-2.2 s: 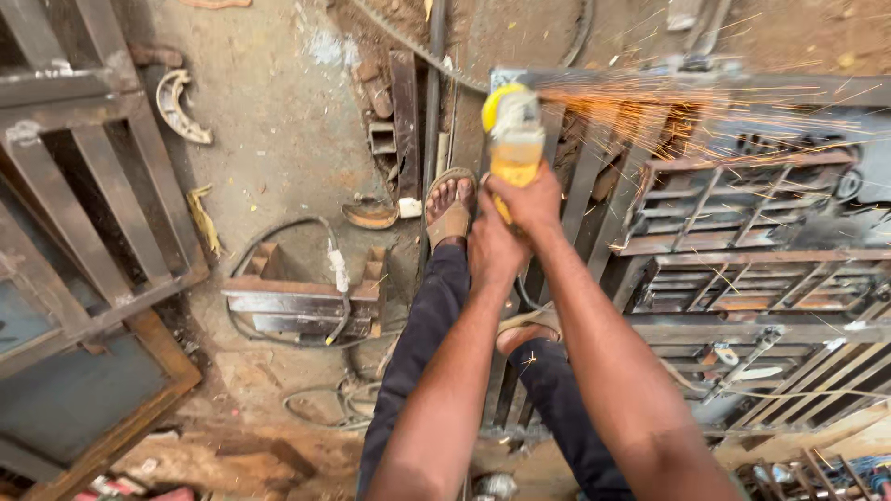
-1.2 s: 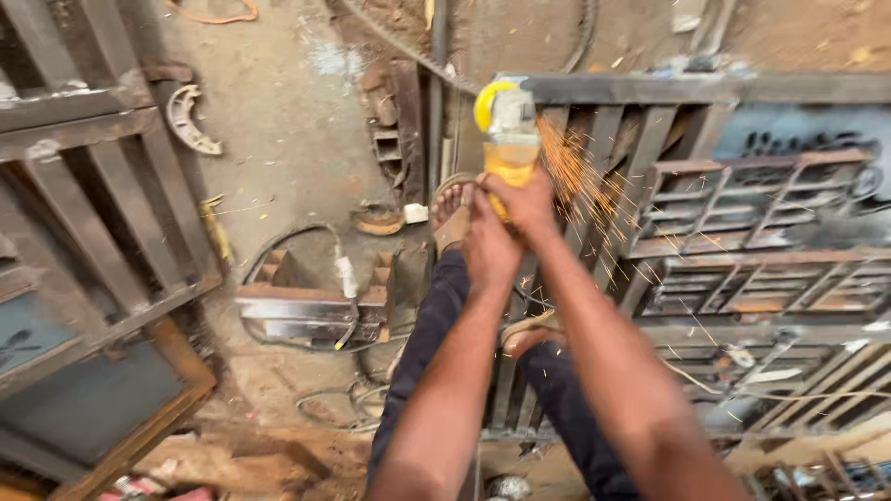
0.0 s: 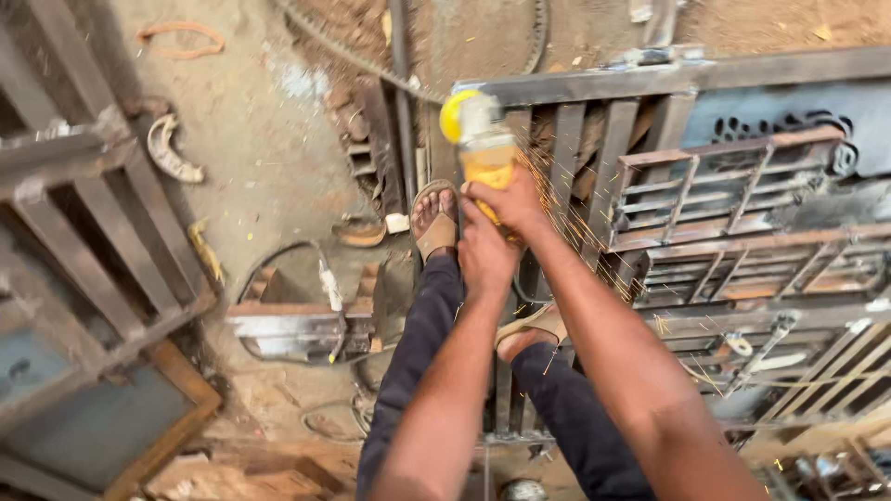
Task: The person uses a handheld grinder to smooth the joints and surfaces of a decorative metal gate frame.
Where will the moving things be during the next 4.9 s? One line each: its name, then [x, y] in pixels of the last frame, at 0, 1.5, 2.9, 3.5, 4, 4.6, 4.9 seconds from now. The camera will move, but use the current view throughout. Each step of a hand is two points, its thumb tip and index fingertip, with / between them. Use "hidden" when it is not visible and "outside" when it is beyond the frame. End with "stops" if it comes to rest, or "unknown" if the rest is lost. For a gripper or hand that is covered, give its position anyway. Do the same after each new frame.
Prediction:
yellow angle grinder: [486, 152] [477, 154] [599, 94] [599, 27] [587, 28] [583, 31] [580, 22]
left hand: [521, 223]/[457, 201] [514, 235]/[451, 200] [582, 206]/[545, 121] [599, 124]/[551, 61] [587, 120]/[537, 54] [581, 126]/[535, 68] [583, 120]/[535, 66]
right hand: [469, 188]/[478, 164] [455, 192]/[464, 170] [553, 111]/[580, 107] [553, 58]/[584, 53] [545, 51]/[578, 54] [541, 55]/[569, 58] [536, 54]/[565, 53]

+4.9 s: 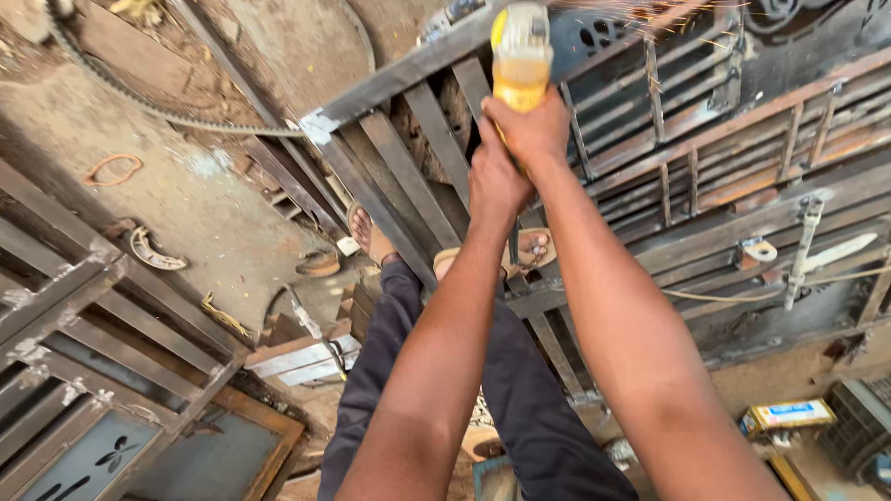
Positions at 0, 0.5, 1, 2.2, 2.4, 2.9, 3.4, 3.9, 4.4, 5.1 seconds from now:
yellow angle grinder: [521, 68] [546, 112] [547, 105] [570, 143] [577, 149] [562, 153] [553, 143] [534, 116] [535, 104] [568, 131]
left hand: [546, 154]/[491, 117] [565, 188]/[511, 150] [566, 184]/[514, 147] [582, 218]/[529, 173] [587, 225]/[534, 176] [585, 224]/[529, 187] [583, 213]/[526, 183] [573, 183]/[513, 160] [570, 180]/[507, 150] [586, 208]/[533, 165]
right hand: [488, 107]/[521, 93] [513, 139]/[541, 127] [513, 136]/[536, 121] [539, 164]/[557, 146] [543, 168]/[560, 151] [535, 176]/[556, 157] [528, 171]/[550, 152] [510, 146]/[539, 127] [512, 143]/[533, 120] [538, 156]/[552, 139]

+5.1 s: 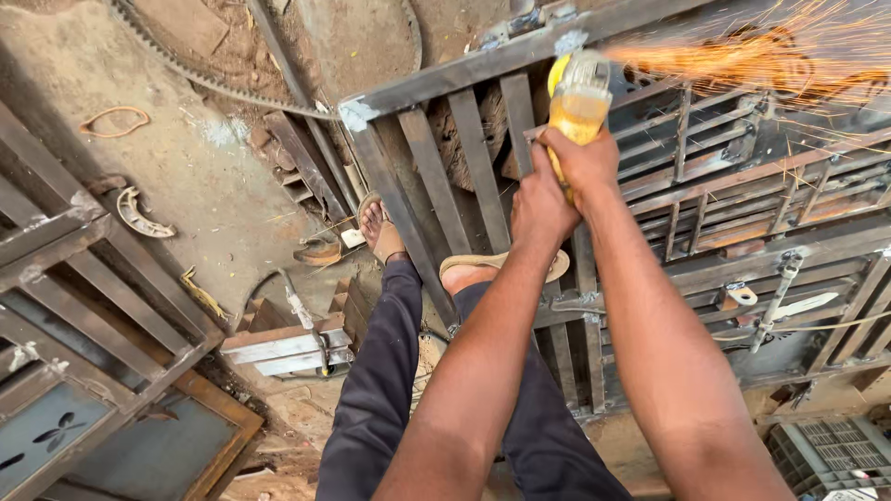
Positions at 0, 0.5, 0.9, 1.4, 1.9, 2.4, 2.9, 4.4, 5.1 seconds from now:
yellow angle grinder: [578, 110] [579, 102] [582, 105] [582, 88] [569, 112] [579, 117] [585, 104] [595, 206] [612, 271]
left hand: [588, 192]/[538, 142] [589, 182]/[538, 136] [591, 185]/[542, 141] [603, 171]/[547, 137] [599, 191]/[539, 146] [594, 190]/[538, 144] [584, 187]/[539, 134] [548, 306]/[533, 219] [555, 298]/[639, 227]
right hand: [543, 135]/[558, 119] [545, 123]/[560, 113] [546, 125]/[564, 113] [551, 120]/[574, 106] [541, 136]/[579, 121] [545, 142]/[574, 124] [544, 125]/[574, 118] [580, 216]/[595, 226] [627, 248]/[597, 247]

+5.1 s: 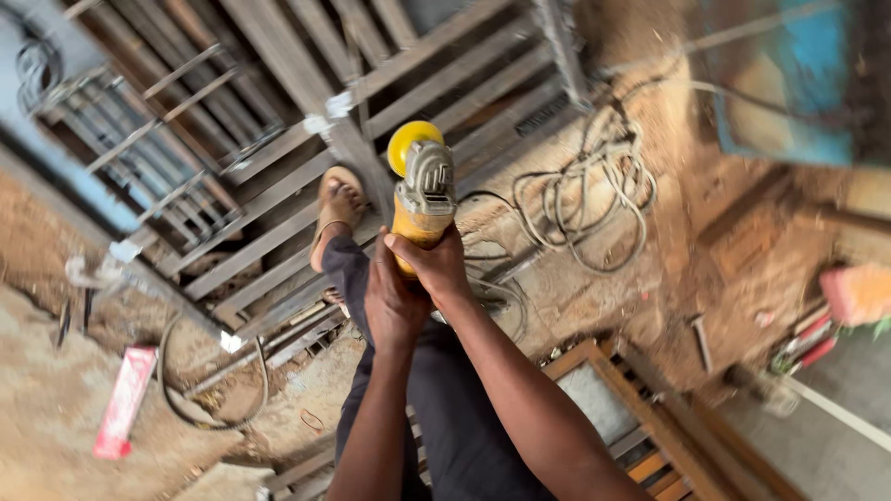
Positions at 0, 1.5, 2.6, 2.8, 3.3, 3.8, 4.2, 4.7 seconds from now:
yellow angle grinder: [422, 209] [526, 177] [515, 141] [518, 145] stops
left hand: [428, 271]/[381, 228] [511, 222]/[499, 177] [511, 181]/[492, 156] [516, 182]/[498, 153] [513, 186]/[494, 160] [519, 184]/[499, 158] stops
right hand: [393, 240]/[409, 213] [509, 180]/[512, 178] [497, 146]/[509, 144] [498, 149]/[511, 150] stops

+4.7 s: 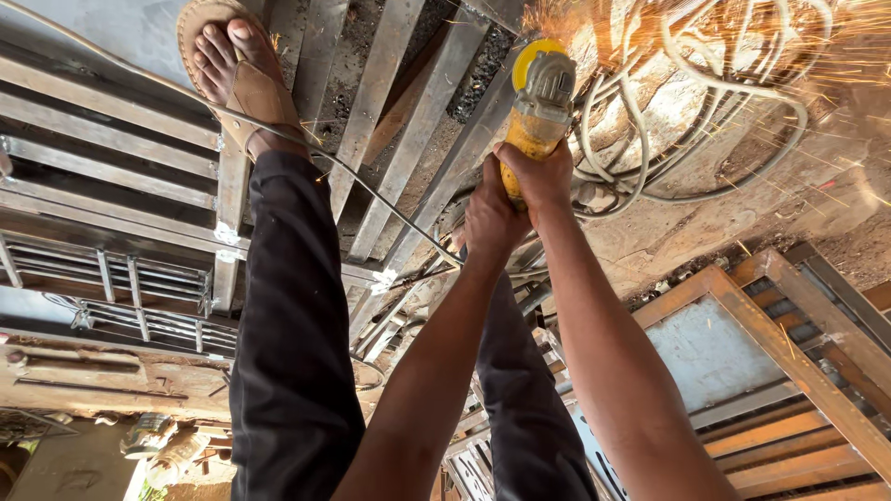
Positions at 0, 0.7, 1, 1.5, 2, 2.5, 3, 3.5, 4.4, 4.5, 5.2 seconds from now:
yellow angle grinder: [536, 120] [537, 120] [538, 117] [533, 136] [533, 136] [533, 116] [535, 117] [529, 121] [532, 120] [535, 122] [533, 94]
left hand: [543, 189]/[499, 158] [541, 189]/[500, 160] [546, 188]/[501, 159] [543, 200]/[499, 165] [545, 207]/[499, 165] [540, 188]/[499, 163] [543, 192]/[502, 162] [540, 194]/[494, 157] [535, 195]/[498, 160] [539, 199]/[493, 156] [548, 182]/[499, 143]

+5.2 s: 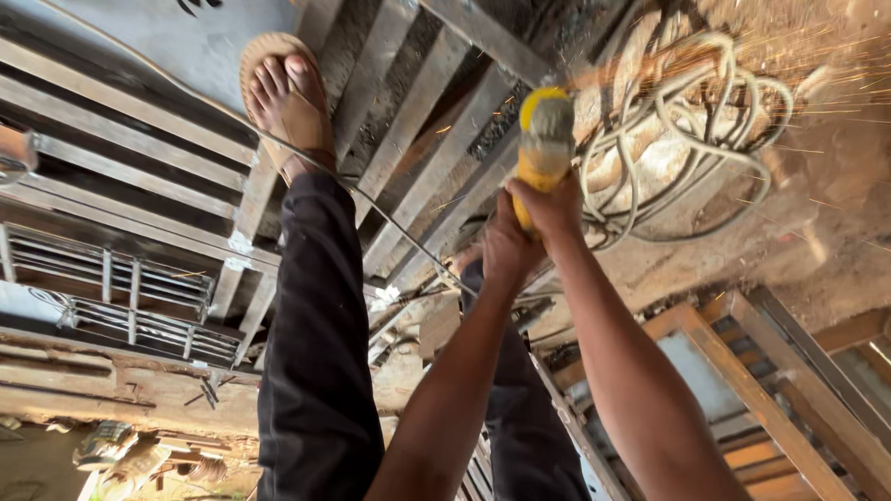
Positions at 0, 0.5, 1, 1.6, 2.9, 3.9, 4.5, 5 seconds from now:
right hand: [513, 189]/[536, 175] [514, 192]/[540, 173] [519, 189]/[540, 172] [523, 185]/[543, 171] [525, 178]/[542, 168] [524, 173]/[540, 160] [514, 186]/[537, 169] [515, 186]/[546, 171]

